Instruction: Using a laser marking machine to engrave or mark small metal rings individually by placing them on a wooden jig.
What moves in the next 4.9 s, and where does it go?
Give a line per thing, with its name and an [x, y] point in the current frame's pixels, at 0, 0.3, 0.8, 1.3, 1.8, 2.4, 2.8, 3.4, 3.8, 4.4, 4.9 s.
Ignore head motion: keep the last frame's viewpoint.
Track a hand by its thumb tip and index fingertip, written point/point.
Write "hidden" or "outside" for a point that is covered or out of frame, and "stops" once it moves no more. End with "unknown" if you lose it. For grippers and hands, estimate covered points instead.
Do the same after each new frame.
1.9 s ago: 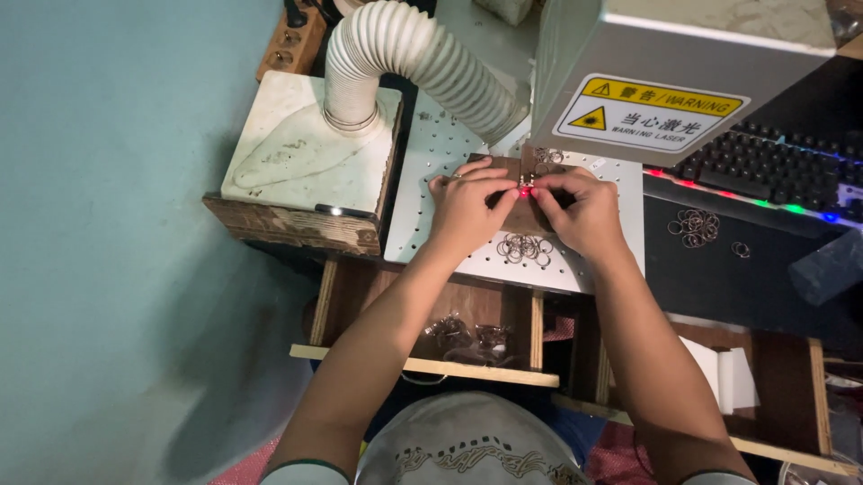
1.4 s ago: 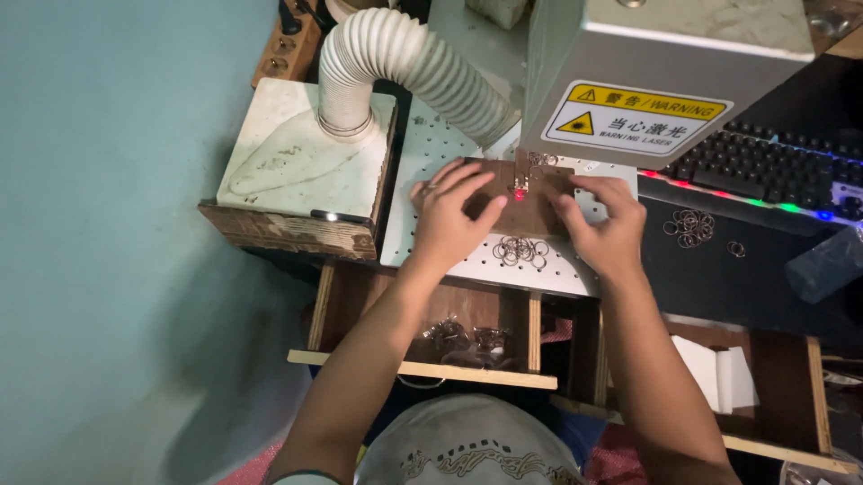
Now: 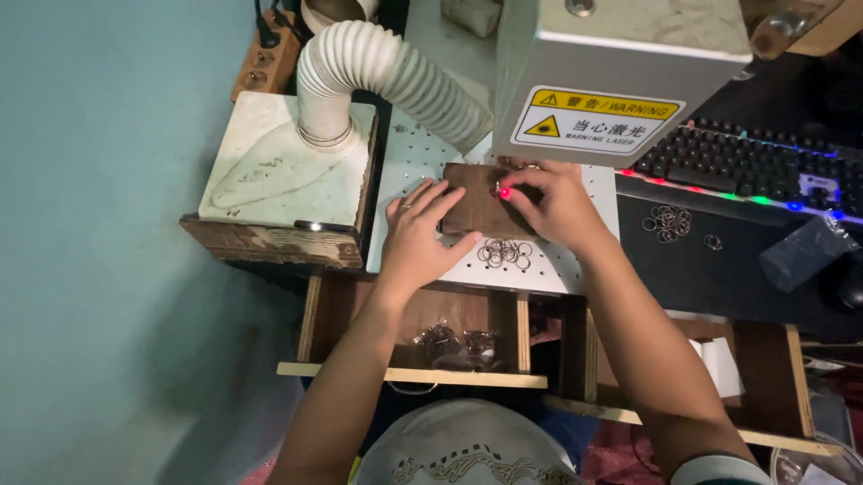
small metal ring: [504, 191] [517, 168] hidden hidden hidden hidden hidden hidden hidden hidden hidden
small metal ring: hidden hidden [522, 262] [533, 225] [512, 205] [502, 197] stops
left hand: [478, 238]/[462, 191] [478, 237]/[463, 194] [473, 230]/[456, 194] [468, 219]/[455, 193] [470, 227]/[459, 201] [485, 195]/[488, 190] [494, 194]/[496, 191] [473, 245]/[445, 185] [465, 238]/[442, 186] stops
right hand: [505, 193]/[505, 187] [527, 171]/[525, 170] [528, 273]/[525, 269] [543, 222]/[542, 222] [520, 207]/[517, 203] [514, 197]/[513, 190] [512, 197]/[510, 190] [526, 241]/[545, 192] [526, 240]/[543, 193] [527, 244]/[544, 196] [532, 240]/[552, 192]

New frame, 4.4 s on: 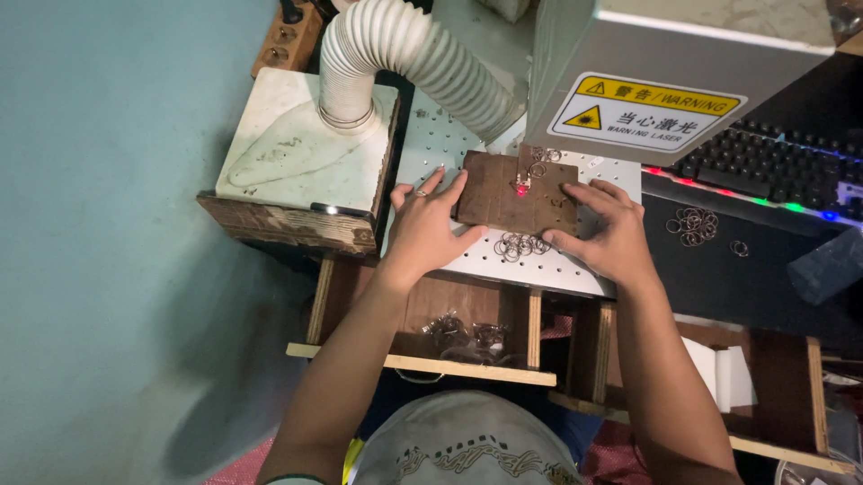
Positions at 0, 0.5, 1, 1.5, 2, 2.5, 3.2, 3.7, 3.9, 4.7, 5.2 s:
small metal ring: [522, 190] [522, 190] [522, 190] [552, 154] hidden hidden hidden hidden hidden hidden hidden
small metal ring: hidden hidden hidden hidden [534, 245] [544, 189] [526, 191] stops
left hand: [482, 231]/[463, 175] [485, 231]/[458, 172] [483, 227]/[457, 167] [481, 222]/[454, 167] [478, 221]/[453, 166] [477, 223]/[457, 169] [480, 217]/[465, 174] [508, 190]/[509, 179] [514, 188]/[514, 185] [480, 230]/[462, 176] [480, 230]/[462, 175]
right hand: [546, 240]/[567, 191] [552, 235]/[576, 187] [543, 183]/[546, 161] [559, 164]/[558, 161] [541, 254]/[541, 250] [543, 194]/[548, 183] [541, 195]/[536, 188] [535, 194]/[533, 186] [535, 192]/[532, 184] [550, 244]/[564, 196] [549, 243]/[566, 196]

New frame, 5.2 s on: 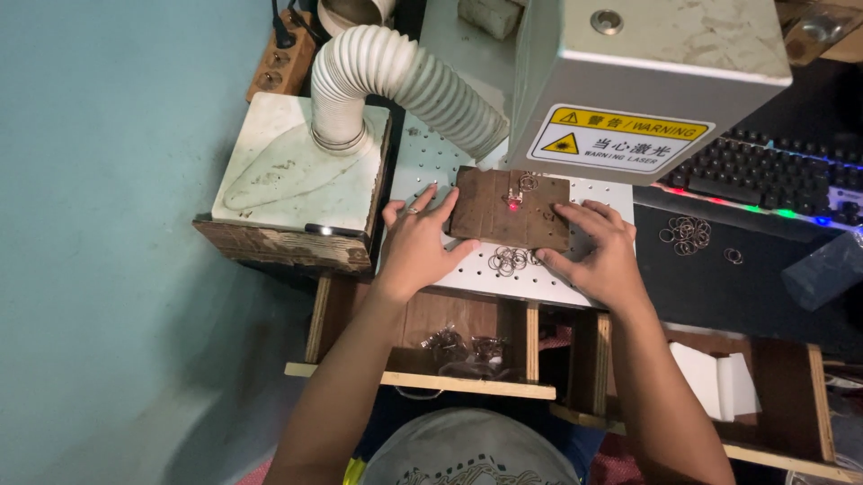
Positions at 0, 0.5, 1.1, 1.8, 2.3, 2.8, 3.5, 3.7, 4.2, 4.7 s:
small metal ring: hidden hidden hidden hidden [521, 268] [546, 242] [513, 206] stops
left hand: [472, 246]/[453, 191] [475, 246]/[448, 188] [470, 243]/[450, 191] [469, 244]/[449, 194] [468, 241]/[446, 194] [470, 244]/[451, 196] [480, 237]/[471, 196] [495, 214]/[497, 194] [504, 203]/[505, 201] [480, 250]/[453, 185]
right hand: [541, 256]/[557, 209] [544, 258]/[565, 207] [535, 202]/[530, 185] [551, 220]/[558, 217] [522, 274]/[532, 271] [556, 242]/[552, 240] [527, 211]/[520, 204] [526, 208]/[523, 201] [525, 209]/[521, 201] [535, 269]/[560, 205]

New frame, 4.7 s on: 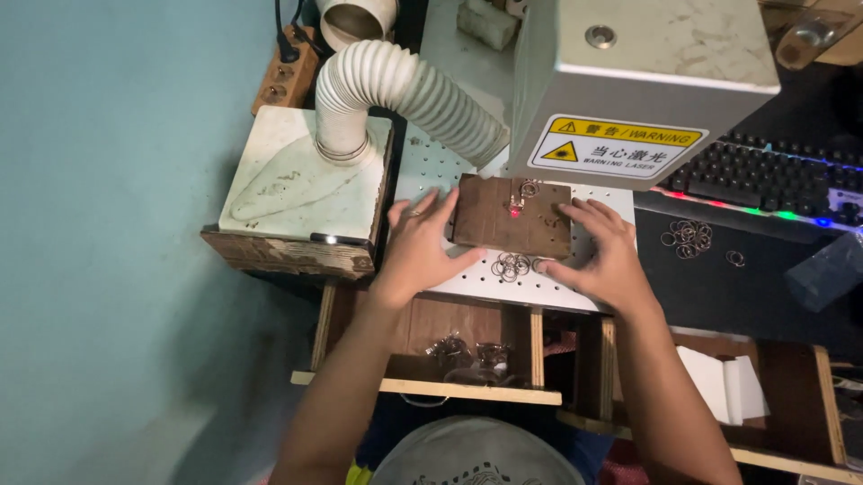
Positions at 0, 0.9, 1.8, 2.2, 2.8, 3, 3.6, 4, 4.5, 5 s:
small metal ring: [514, 212] [514, 212] [514, 212] [514, 212] [519, 207] [535, 182] hidden hidden hidden hidden
small metal ring: [538, 265] [538, 265] [538, 265] [538, 265] [538, 265] [538, 265] [537, 269] [554, 225] [522, 207] [519, 207]
left hand: [484, 253]/[457, 190] [481, 251]/[459, 196] [481, 252]/[459, 197] [483, 253]/[457, 194] [483, 255]/[456, 194] [483, 253]/[457, 194] [484, 252]/[456, 197] [484, 251]/[458, 196] [483, 251]/[461, 197] [469, 228]/[458, 193]
right hand: [539, 271]/[563, 208] [543, 262]/[560, 209] [544, 262]/[561, 210] [548, 267]/[572, 205] [523, 202]/[526, 199] [544, 191]/[541, 186] [540, 277]/[544, 271] [558, 241]/[554, 238] [535, 221]/[528, 202] [534, 219]/[521, 210]

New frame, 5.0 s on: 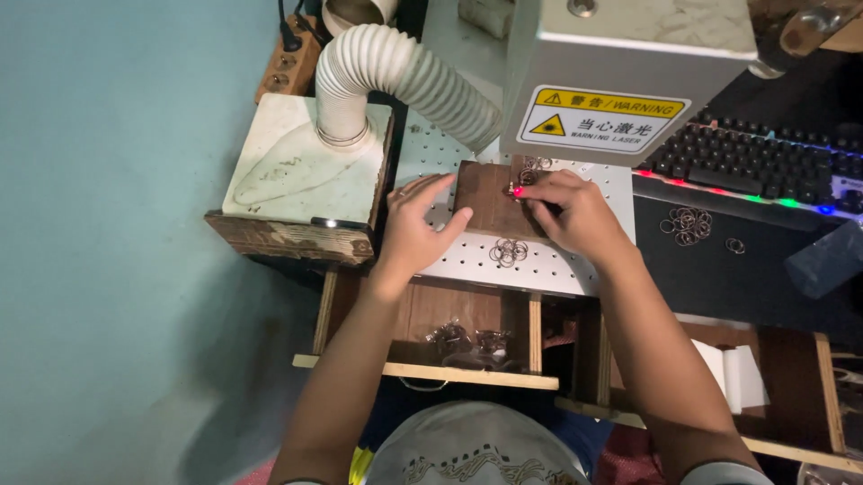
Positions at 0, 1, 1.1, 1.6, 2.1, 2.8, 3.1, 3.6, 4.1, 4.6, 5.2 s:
small metal ring: [516, 193] [514, 197] [514, 196] [515, 197] [515, 197] [515, 197] [515, 197] [515, 197] [515, 198] [557, 287] [563, 314]
left hand: [467, 213]/[456, 178] [507, 197]/[507, 193] [506, 197]/[506, 193] [478, 240]/[456, 182] [477, 238]/[457, 185] [477, 238]/[456, 184] [478, 239]/[457, 184] [481, 241]/[454, 182] [478, 219]/[472, 204] [545, 290]/[552, 285] [545, 308]/[551, 296]
right hand: [531, 205]/[519, 195] [525, 196]/[519, 190] [524, 194]/[519, 188] [544, 248]/[560, 196] [542, 248]/[559, 197] [541, 248]/[558, 197] [541, 249]/[559, 196] [566, 219]/[581, 181] [523, 201]/[523, 196] [566, 293]/[596, 271] [574, 314]/[644, 313]

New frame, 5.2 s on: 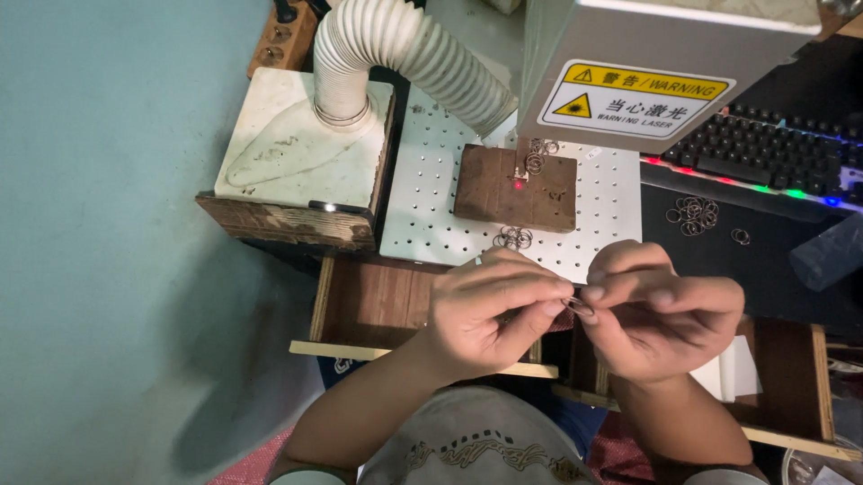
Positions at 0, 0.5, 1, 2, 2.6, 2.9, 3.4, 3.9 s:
small metal ring: [577, 306] [580, 188] [547, 148] hidden hidden hidden hidden hidden
small metal ring: hidden hidden [526, 235] [500, 206] [523, 201] [532, 176] [521, 182] [521, 183]
left hand: [560, 299]/[566, 287] [518, 239]/[528, 233] [524, 247]/[523, 243] [488, 206]/[480, 187] [519, 201]/[510, 186] [519, 184]/[509, 173] [509, 182]/[510, 175] [510, 183]/[512, 178]
right hand: [587, 305]/[662, 306] [587, 185]/[587, 189] [560, 152]/[557, 150] [539, 192]/[542, 187] [519, 210]/[519, 195] [540, 178]/[542, 173] [536, 184]/[528, 179] [535, 181]/[530, 176]

